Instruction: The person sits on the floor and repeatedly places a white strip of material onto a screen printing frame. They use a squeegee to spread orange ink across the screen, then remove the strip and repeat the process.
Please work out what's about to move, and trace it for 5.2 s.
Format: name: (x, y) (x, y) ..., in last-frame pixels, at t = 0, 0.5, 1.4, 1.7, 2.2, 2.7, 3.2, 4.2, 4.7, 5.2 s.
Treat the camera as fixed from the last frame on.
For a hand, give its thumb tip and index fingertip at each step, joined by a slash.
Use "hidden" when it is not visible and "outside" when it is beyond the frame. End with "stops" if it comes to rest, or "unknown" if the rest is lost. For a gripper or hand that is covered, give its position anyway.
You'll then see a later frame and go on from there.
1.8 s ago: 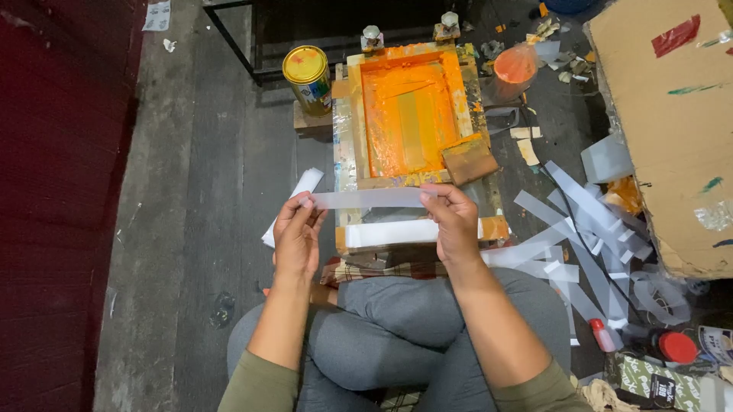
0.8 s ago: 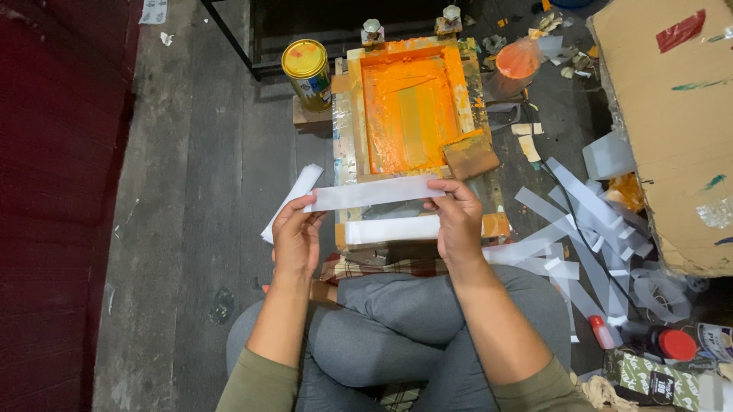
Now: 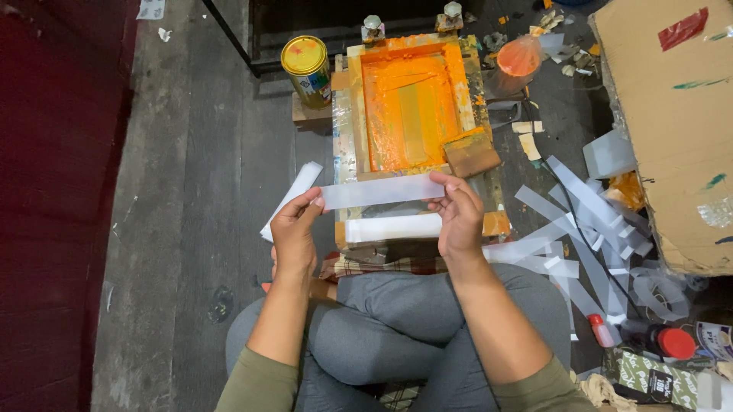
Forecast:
translucent white strip: (383, 190) (396, 193) (438, 220) (430, 217) (415, 219) (373, 215) (342, 213) (337, 210) (327, 210) (355, 212)
left hand: (323, 202)/(315, 189) (331, 204)/(325, 190) (377, 243)/(380, 214) (366, 228)/(375, 214) (333, 200)/(348, 208) (299, 193)/(313, 209) (268, 198)/(279, 211) (361, 216)/(358, 193) (354, 208)/(350, 196) (312, 207)/(305, 198)
right hand: (451, 188)/(436, 172) (423, 199)/(421, 173) (383, 217)/(378, 204) (384, 214)/(379, 205) (386, 213)/(382, 201) (388, 214)/(383, 198) (391, 211)/(384, 196) (387, 211)/(381, 196) (380, 219)/(379, 197) (410, 215)/(412, 194)

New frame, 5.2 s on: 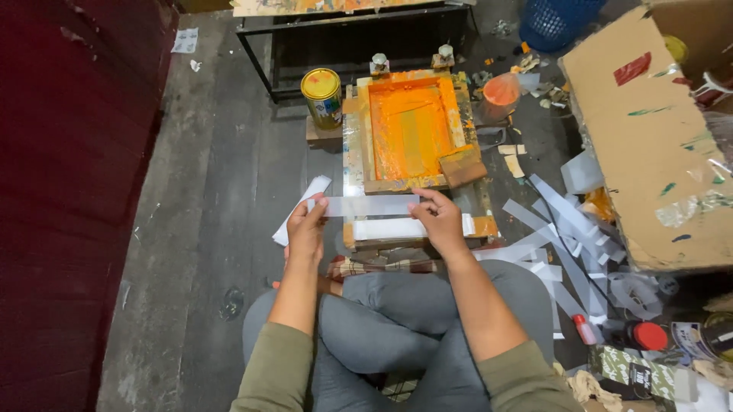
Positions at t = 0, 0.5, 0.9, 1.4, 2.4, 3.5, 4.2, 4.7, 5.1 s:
translucent white strip: (364, 206) (399, 208) (411, 207) (406, 225) (409, 198) (415, 164) (414, 168) (415, 167) hidden
wooden screen printing frame with orange ink: (410, 132) (410, 132) (410, 132) (414, 130) (416, 104) (414, 99) (413, 102) (413, 103) (413, 124)
wooden squeegee: (463, 167) (463, 167) (459, 166) (455, 164) (471, 111) (471, 103) (466, 112) (466, 115) (452, 159)
left hand: (327, 201)/(321, 195) (362, 229)/(358, 217) (400, 250)/(398, 237) (396, 247)/(396, 231) (405, 215)/(400, 201) (428, 205)/(416, 186) (431, 206)/(418, 187) (430, 202)/(421, 183) (403, 206)/(401, 183)
right hand: (411, 207)/(412, 190) (441, 186)/(444, 174) (430, 156)/(426, 141) (453, 179)/(443, 155) (450, 145)/(457, 119) (451, 134)/(457, 110) (445, 144)/(455, 121) (445, 148)/(454, 124) (443, 184)/(440, 146)

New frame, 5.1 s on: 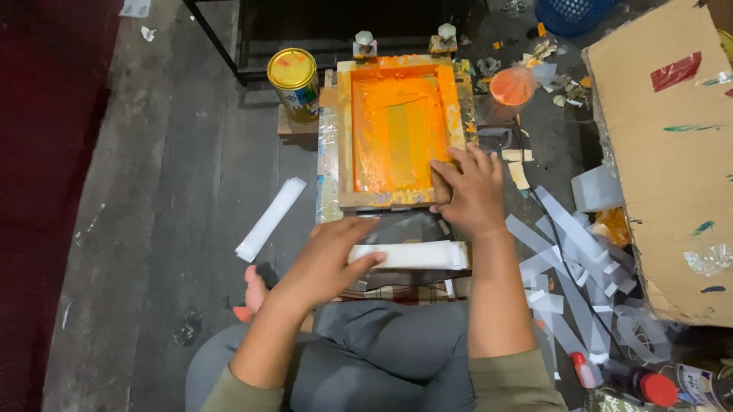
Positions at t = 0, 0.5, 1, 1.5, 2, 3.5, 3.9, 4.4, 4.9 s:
wooden screen printing frame with orange ink: (400, 134) (397, 136) (387, 133) stops
wooden squeegee: (447, 181) (443, 190) (397, 130) (388, 171) (390, 185) (386, 167) (381, 122) (385, 186) (385, 173)
left hand: (379, 257)/(379, 221) (368, 245)/(355, 213) (362, 230)/(352, 201) (357, 236)/(348, 205) (352, 240)/(346, 210) (353, 233)/(348, 203) (354, 230)/(350, 202) (349, 239)/(346, 207) (354, 229)/(343, 201)
right hand: (434, 211)/(432, 166) (434, 213)/(432, 172) (403, 138)/(396, 133) (395, 191)/(383, 167) (397, 193)/(386, 194) (393, 175)/(384, 174) (385, 128)/(381, 123) (390, 197)/(383, 193) (393, 180)/(380, 176)

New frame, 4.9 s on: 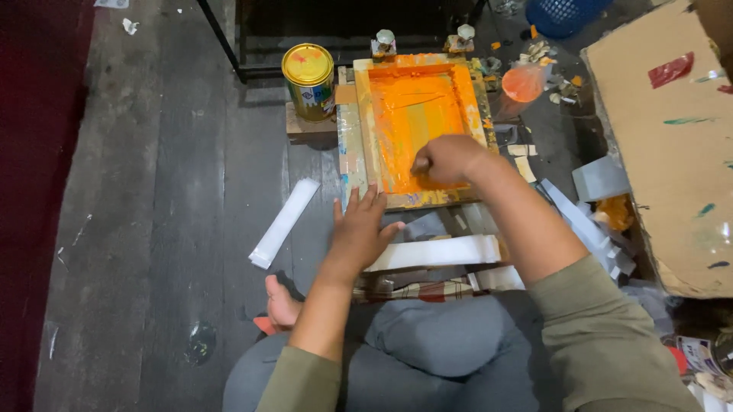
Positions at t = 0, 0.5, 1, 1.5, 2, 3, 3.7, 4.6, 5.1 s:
wooden squeegee: (425, 167) (411, 121) (428, 189) (414, 126) (414, 147) (408, 116) (423, 188) (408, 133) (420, 190)
left hand: (402, 224)/(384, 196) (434, 234)/(416, 201) (402, 229)/(381, 199) (423, 233)/(404, 199) (423, 240)/(412, 202) (431, 241)/(418, 205) (392, 232)/(379, 197) (425, 238)/(416, 202) (394, 236)/(383, 201)
right hand: (436, 174)/(417, 170) (413, 140)/(405, 110) (439, 203)/(435, 198) (422, 135)/(407, 131) (417, 168)/(410, 140) (411, 122)/(405, 118) (436, 199)/(421, 196) (411, 150)/(405, 122) (433, 199)/(419, 199)

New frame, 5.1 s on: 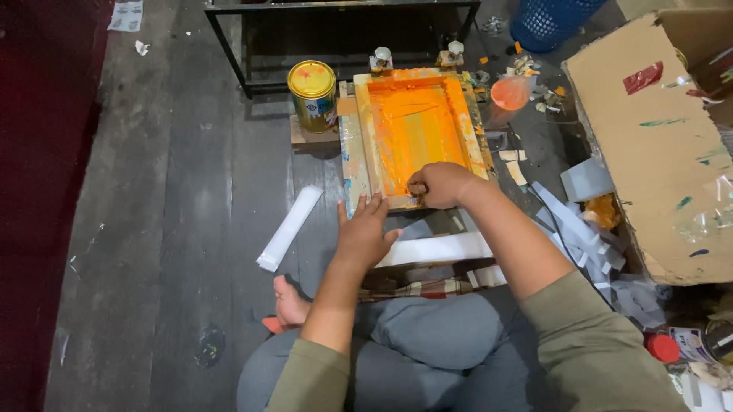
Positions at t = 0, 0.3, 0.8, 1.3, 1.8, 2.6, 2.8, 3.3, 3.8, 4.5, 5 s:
translucent white strip: hidden hidden hidden hidden hidden hidden hidden (458, 196) (439, 181) (442, 213) (433, 219)
wooden screen printing frame with orange ink: (419, 138) (418, 137) (419, 137) (423, 137) (427, 138) (427, 138) (429, 139) (444, 124) (457, 111) (463, 117) (442, 137)
wooden squeegee: (420, 189) (416, 159) (405, 142) (457, 193) (492, 176) (499, 170) (496, 170) (520, 152) (536, 127) (535, 142) (493, 174)
left hand: (398, 232)/(386, 201) (403, 226)/(391, 194) (426, 236)/(418, 203) (408, 237)/(397, 208) (412, 227)/(401, 207) (419, 237)/(407, 216) (416, 236)/(407, 219) (437, 234)/(433, 221) (433, 210)/(434, 192) (396, 240)/(409, 227) (373, 230)/(371, 227)
right hand: (433, 196)/(420, 197) (424, 168)/(417, 169) (408, 157)/(400, 133) (465, 208)/(441, 185) (479, 203)/(463, 175) (471, 205)/(463, 172) (467, 205)/(463, 170) (479, 186)/(490, 152) (484, 160)/(534, 122) (487, 173)/(528, 131) (468, 205)/(470, 162)

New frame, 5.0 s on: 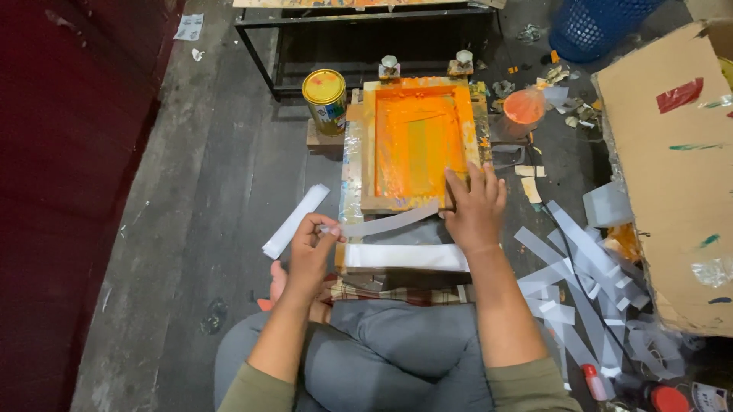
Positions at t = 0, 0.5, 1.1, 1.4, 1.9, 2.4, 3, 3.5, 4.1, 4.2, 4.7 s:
translucent white strip: (384, 224) (388, 238) (417, 234) (418, 226) (395, 222) (369, 215) (350, 208) (342, 207) (309, 232) (307, 231) (326, 225)
left hand: (334, 229)/(333, 226) (332, 220)/(341, 217) (361, 232)/(372, 231) (365, 234)/(371, 238) (342, 221)/(346, 223) (317, 209)/(323, 217) (299, 206)/(306, 211) (306, 205)/(321, 203) (379, 228)/(375, 221) (372, 227)/(371, 219) (372, 228)/(366, 213)
right hand: (446, 216)/(447, 173) (366, 256)/(370, 205) (359, 234)/(355, 217) (366, 231)/(359, 220) (383, 221)/(374, 212) (394, 215)/(387, 204) (407, 207)/(400, 196) (406, 208)/(400, 198) (371, 230)/(372, 223) (370, 230)/(369, 224) (373, 228)/(373, 216)

